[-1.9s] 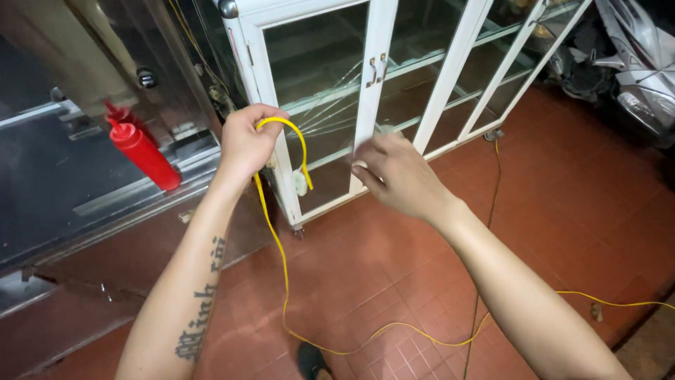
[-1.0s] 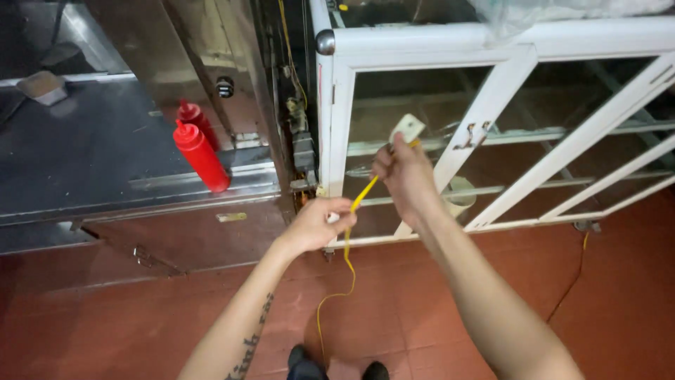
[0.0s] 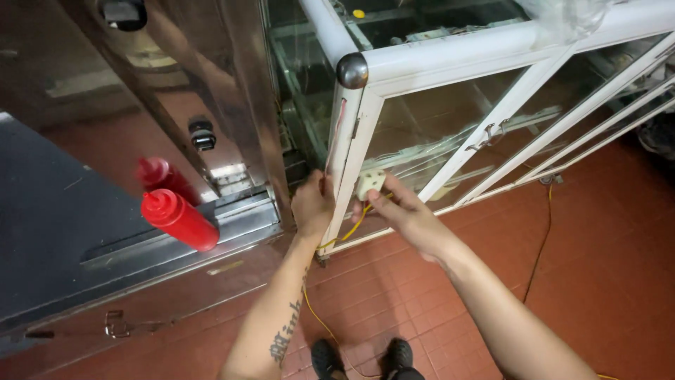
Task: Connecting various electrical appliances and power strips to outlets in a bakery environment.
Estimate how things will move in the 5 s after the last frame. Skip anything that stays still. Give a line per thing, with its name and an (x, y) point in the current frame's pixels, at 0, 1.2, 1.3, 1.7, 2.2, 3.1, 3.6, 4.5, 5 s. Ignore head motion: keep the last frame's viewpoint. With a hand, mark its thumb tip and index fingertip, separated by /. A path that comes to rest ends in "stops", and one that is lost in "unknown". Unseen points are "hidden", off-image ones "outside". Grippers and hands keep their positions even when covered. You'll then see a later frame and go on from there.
white socket on yellow extension cord: (370, 184) (413, 258) (414, 270) (437, 285) (440, 274) (430, 285) (438, 288) (363, 268) hidden
cream plug with white cable: hidden (350, 315) (368, 289) (434, 274) (406, 249) (403, 263) (422, 273) (352, 258) (273, 212)
left hand: (328, 178)/(325, 182) (346, 289)/(353, 306) (361, 262)/(368, 275) (437, 239)/(429, 251) (398, 227)/(401, 225) (396, 230)/(397, 231) (415, 241)/(416, 256) (345, 234)/(333, 229) (292, 194)/(286, 198)
right hand: (373, 193)/(358, 188) (420, 257)/(408, 264) (423, 273)/(414, 282) (442, 288)/(430, 302) (445, 277)/(439, 295) (436, 288)/(422, 304) (442, 292)/(435, 310) (437, 256)/(415, 229) (459, 254)/(437, 237)

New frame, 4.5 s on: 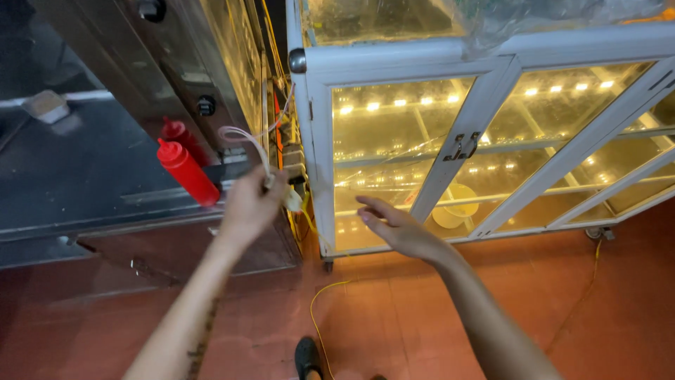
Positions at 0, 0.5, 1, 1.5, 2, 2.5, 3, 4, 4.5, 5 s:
cream plug with white cable: (290, 197) (243, 156) (309, 181) (330, 204) (330, 209) hidden hidden hidden hidden hidden
left hand: (284, 175)/(282, 175) (257, 145)/(256, 150) (312, 175)/(309, 173) (341, 200)/(339, 204) (337, 210)/(335, 210) (305, 230)/(303, 222) (235, 289)/(207, 267) unknown
right hand: (364, 215)/(358, 197) (391, 224)/(383, 214) (422, 238)/(416, 230) (447, 259)/(440, 249) (445, 266)/(435, 257) (400, 228)/(389, 222) (219, 275)/(208, 283) unknown

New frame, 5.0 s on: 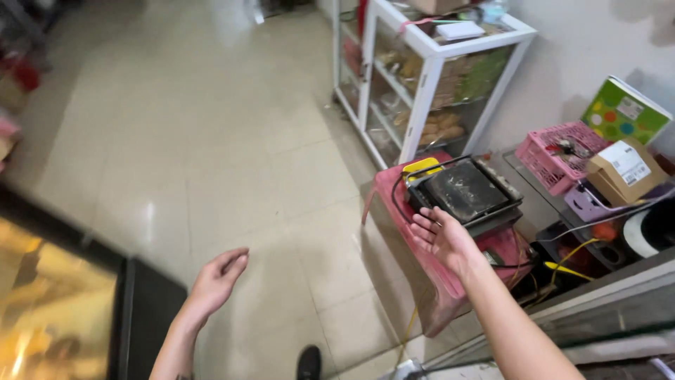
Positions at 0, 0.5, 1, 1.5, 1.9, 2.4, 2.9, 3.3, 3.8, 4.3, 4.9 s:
pink plastic table with sandwich press, tray and brushes: (456, 216) (456, 216) (456, 216) (456, 216) (456, 216) (456, 216) (456, 216) (441, 184) (434, 185) (430, 182) (398, 190)
left hand: (245, 256)/(248, 248) (290, 139)/(294, 142) (365, 122)/(366, 127) (383, 145)/(383, 149) (375, 160)/(373, 164) (363, 170)/(361, 172) (361, 173)/(358, 175) (379, 165)/(373, 177) (378, 159)/(366, 175) (380, 153)/(371, 170) unknown
right hand: (437, 208)/(422, 211) (477, 205)/(466, 204) (491, 229)/(486, 233) (480, 227)/(482, 232) (492, 226)/(499, 227) (503, 210)/(503, 213) (503, 239)/(504, 246) (508, 259)/(499, 260) (505, 263)/(486, 266) (492, 268)/(475, 269) (435, 279)/(416, 279)

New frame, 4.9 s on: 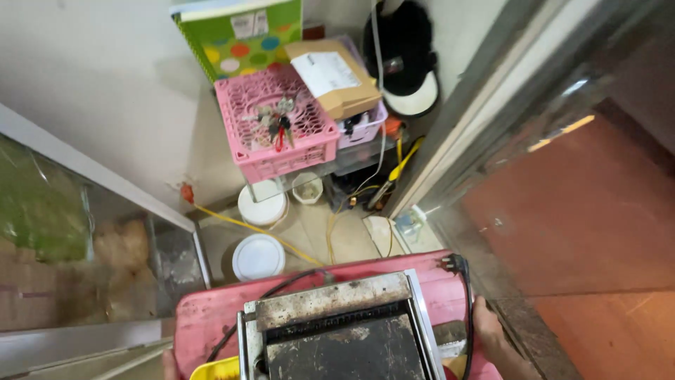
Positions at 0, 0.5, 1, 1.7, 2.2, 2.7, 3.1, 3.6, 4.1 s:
pink plastic table with sandwich press, tray and brushes: (332, 332) outside outside outside outside outside outside outside outside
right hand: (479, 297)/(467, 318) outside outside outside outside outside outside outside outside

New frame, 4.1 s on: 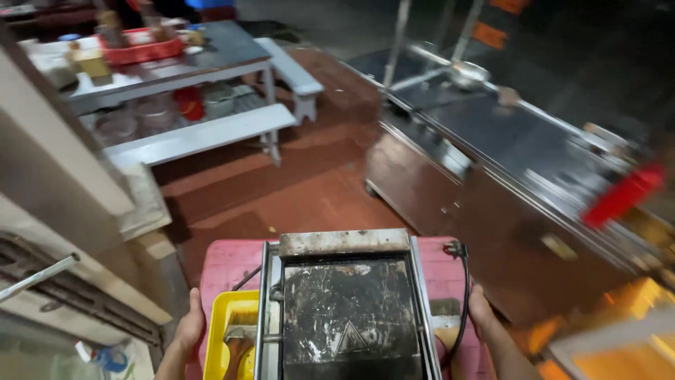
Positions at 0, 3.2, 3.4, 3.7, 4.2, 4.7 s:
pink plastic table with sandwich press, tray and brushes: (343, 315) (218, 268) (202, 255) (185, 220) stops
right hand: (475, 283)/(453, 283) (150, 192)/(161, 196) (140, 191)/(147, 188) (112, 171)/(114, 177) (87, 173)/(88, 186) (63, 236)/(52, 254)

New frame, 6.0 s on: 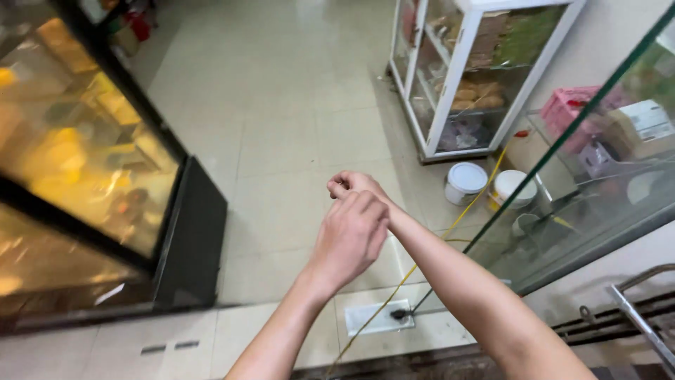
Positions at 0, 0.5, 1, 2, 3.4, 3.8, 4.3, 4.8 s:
orange power strip with yellow cord: hidden (605, 211) (605, 211) (566, 170) (423, 128) (322, 188) outside outside
left hand: (385, 223)/(383, 214) (365, 91)/(358, 99) (421, 56)/(426, 54) (465, 62)/(465, 65) (406, 102)/(443, 108) (300, 190)/(351, 186) (209, 366)/outside outside
right hand: (330, 183)/(332, 186) (433, 122)/(431, 131) (560, 171)/(561, 182) (558, 156)/(575, 172) (396, 131)/(396, 128) (292, 167)/(271, 166) outside outside

